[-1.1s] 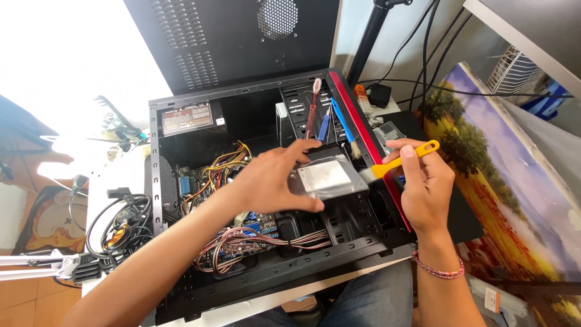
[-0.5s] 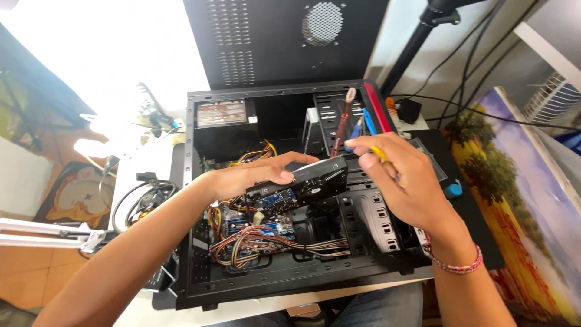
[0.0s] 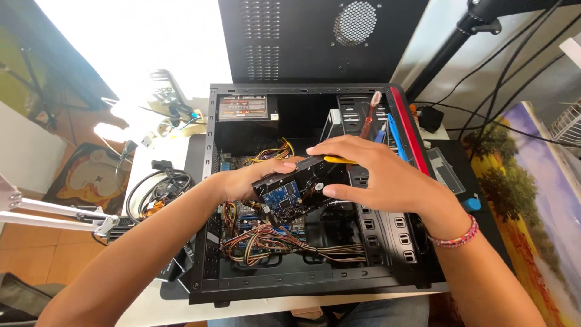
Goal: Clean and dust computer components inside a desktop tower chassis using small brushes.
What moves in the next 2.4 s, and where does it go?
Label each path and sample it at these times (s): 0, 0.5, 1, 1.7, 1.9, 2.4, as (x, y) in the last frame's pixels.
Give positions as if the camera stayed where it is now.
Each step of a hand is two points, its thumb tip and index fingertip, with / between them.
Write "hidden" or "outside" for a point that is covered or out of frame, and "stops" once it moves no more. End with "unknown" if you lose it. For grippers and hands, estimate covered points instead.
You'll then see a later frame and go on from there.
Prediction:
hard disk drive: (298, 189) (296, 185) (305, 176) (310, 174) (311, 174) (317, 175)
yellow-handled small brush: (341, 160) (321, 166) (328, 156) (365, 140) (361, 176) (364, 185)
left hand: (292, 165)/(309, 161) (284, 148)/(307, 162) (306, 212)/(304, 133) (303, 205)/(302, 141) (305, 205)/(302, 141) (310, 205)/(310, 142)
right hand: (326, 196)/(313, 153) (324, 198)/(301, 144) (329, 200)/(320, 139) (366, 155)/(355, 134) (367, 187)/(352, 172) (366, 194)/(360, 176)

